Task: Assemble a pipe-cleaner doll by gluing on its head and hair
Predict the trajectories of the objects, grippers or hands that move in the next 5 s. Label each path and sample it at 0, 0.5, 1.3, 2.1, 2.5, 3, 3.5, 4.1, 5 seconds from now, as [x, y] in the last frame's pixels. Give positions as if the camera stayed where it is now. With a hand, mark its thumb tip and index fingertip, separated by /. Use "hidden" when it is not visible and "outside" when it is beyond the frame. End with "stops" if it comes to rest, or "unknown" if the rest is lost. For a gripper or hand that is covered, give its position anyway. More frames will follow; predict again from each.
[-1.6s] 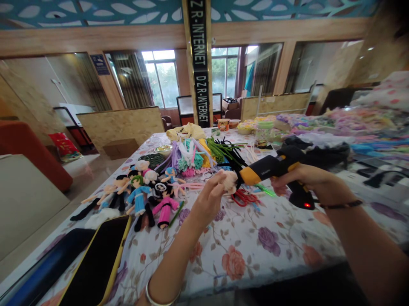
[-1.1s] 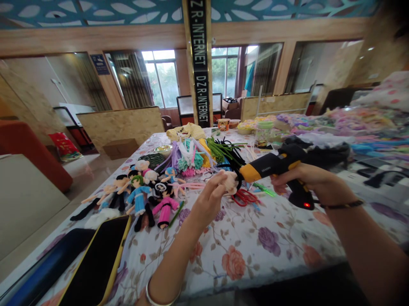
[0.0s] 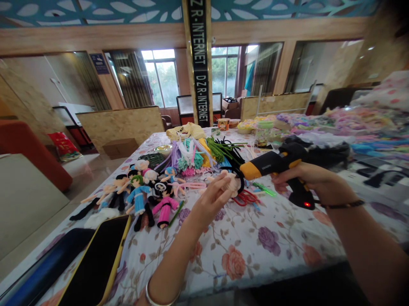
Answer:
black and yellow glue gun: [276, 162] [276, 162] [276, 161] [277, 162] [277, 161] [274, 162] [271, 155] [266, 158] [266, 159]
peach pipe-cleaner doll: [232, 184] [234, 186] [236, 188] [238, 190] [239, 191] [233, 190] [212, 177] [210, 179] [211, 180]
black pipe-cleaner hair strip: [242, 181] [245, 182] [248, 184] [252, 188] [251, 188] [244, 187] [197, 161] [200, 155] [202, 154]
left hand: [226, 198]/[235, 194] [227, 200]/[237, 199] [231, 202]/[238, 206] [232, 205]/[238, 213] [231, 205]/[237, 214] [227, 204]/[234, 198] [213, 179]/[196, 175] [206, 175]/[200, 166] [210, 180]/[196, 163]
right hand: [272, 182]/[282, 184] [272, 182]/[281, 183] [273, 182]/[284, 183] [275, 183]/[283, 183] [274, 182]/[282, 183] [273, 182]/[283, 185] [262, 177]/[269, 181] [253, 176]/[259, 184] [252, 179]/[261, 185]

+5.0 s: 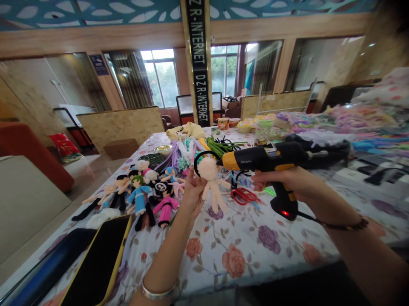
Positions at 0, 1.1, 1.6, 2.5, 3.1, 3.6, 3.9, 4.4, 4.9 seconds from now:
left hand: [209, 180]/[196, 162] [208, 179]/[196, 162] [206, 178]/[197, 166] [205, 175]/[194, 160] [203, 174]/[193, 161] [204, 174]/[195, 163] [204, 176]/[197, 166] [205, 176]/[196, 165] [204, 174]/[197, 173]
right hand: [251, 178]/[260, 184] [252, 179]/[262, 187] [251, 180]/[263, 189] [252, 184]/[263, 191] [251, 183]/[261, 191] [250, 182]/[257, 188] [250, 180]/[256, 184] [248, 180]/[250, 181] [247, 184]/[248, 182]

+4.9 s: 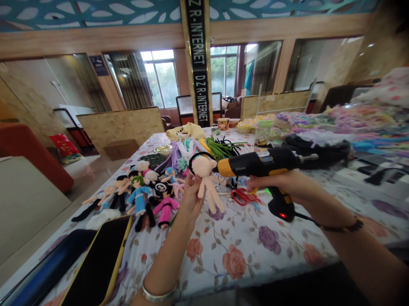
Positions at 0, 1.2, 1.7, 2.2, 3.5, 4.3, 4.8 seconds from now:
black and yellow glue gun: [261, 163] [293, 146] [294, 159] [294, 167] [296, 178] stops
peach pipe-cleaner doll: [206, 178] [201, 175] [208, 176] [219, 177] [233, 186] [234, 187] [234, 189]
black pipe-cleaner hair strip: [196, 155] [189, 159] [195, 159] [221, 170] [243, 188] stops
left hand: [204, 175]/[196, 174] [197, 175]/[190, 172] [206, 173]/[196, 170] [222, 184]/[211, 180] [226, 196]/[236, 192] [228, 198]/[238, 193] [240, 203]/[237, 183]
right hand: [247, 184]/[248, 182] [275, 162]/[276, 163] unknown

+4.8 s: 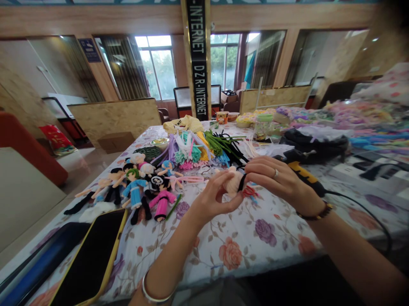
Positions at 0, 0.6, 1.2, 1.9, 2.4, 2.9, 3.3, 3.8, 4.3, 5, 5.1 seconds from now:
peach pipe-cleaner doll: [233, 183] [233, 184] [235, 184] [236, 185] [237, 187] [237, 188] [236, 184] [227, 190] [224, 190] [227, 192] [228, 193]
black pipe-cleaner hair strip: [242, 182] [244, 182] [245, 181] [246, 185] [247, 187] [247, 188] [227, 174] [223, 164] [223, 162] [226, 164] [226, 165]
left hand: [238, 197]/[236, 176] [237, 197]/[244, 194] [229, 196]/[246, 193] [233, 201]/[245, 199] [235, 203]/[245, 202] [235, 203]/[246, 203] [235, 188]/[228, 167] [224, 189]/[222, 166] [222, 189]/[218, 170] [224, 190]/[218, 165] [225, 190]/[219, 165]
right hand: [255, 180]/[245, 183] [256, 180]/[248, 185] [258, 182]/[252, 186] [261, 187]/[248, 184] [261, 183]/[246, 182] [258, 181]/[255, 186] [243, 166]/[249, 159] [242, 170]/[244, 164] [241, 175]/[243, 182] stops

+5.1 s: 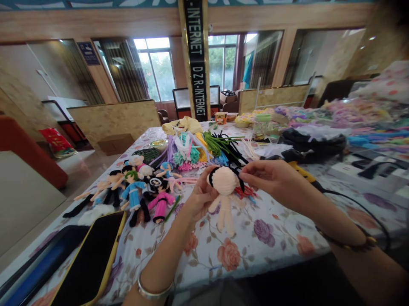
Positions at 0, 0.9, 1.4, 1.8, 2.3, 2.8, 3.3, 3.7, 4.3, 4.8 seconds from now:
peach pipe-cleaner doll: [225, 194] [226, 192] [225, 190] [222, 187] [222, 187] [221, 186] stops
black pipe-cleaner hair strip: [223, 166] [224, 166] [222, 163] [219, 160] [219, 160] [218, 159] stops
left hand: [222, 191]/[217, 167] [224, 190]/[219, 166] [223, 186]/[215, 164] [219, 185]/[210, 161] [220, 186]/[211, 161] [219, 183]/[209, 159] [217, 181]/[210, 161] [215, 180]/[209, 161] [216, 180]/[210, 161] [218, 185]/[207, 161]
right hand: [239, 176]/[243, 183] [238, 175]/[243, 183] [239, 173]/[238, 177] [235, 180]/[233, 173] [233, 177]/[234, 172] [232, 175]/[233, 172] [232, 172]/[232, 172] [231, 175]/[230, 172] stops

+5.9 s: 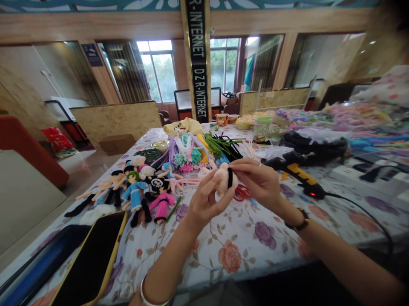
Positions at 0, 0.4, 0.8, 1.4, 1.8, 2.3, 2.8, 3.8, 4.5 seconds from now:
black pipe-cleaner hair strip: [230, 177] [234, 182] [232, 181] [234, 182] [231, 178] [225, 177] [226, 177] [223, 178] [211, 175]
left hand: [222, 194]/[227, 191] [226, 195]/[238, 198] [226, 195]/[236, 198] [226, 196]/[236, 198] [220, 193]/[234, 185] [219, 184]/[225, 170] [222, 185]/[224, 171] [221, 187]/[220, 171] [224, 183]/[210, 167]
right hand: [238, 174]/[230, 170] [235, 180]/[236, 169] [235, 181]/[236, 171] [233, 177]/[235, 170] [231, 169]/[233, 169] [227, 174]/[221, 167] [226, 178]/[222, 167] [228, 187]/[221, 168] [225, 187]/[222, 164]

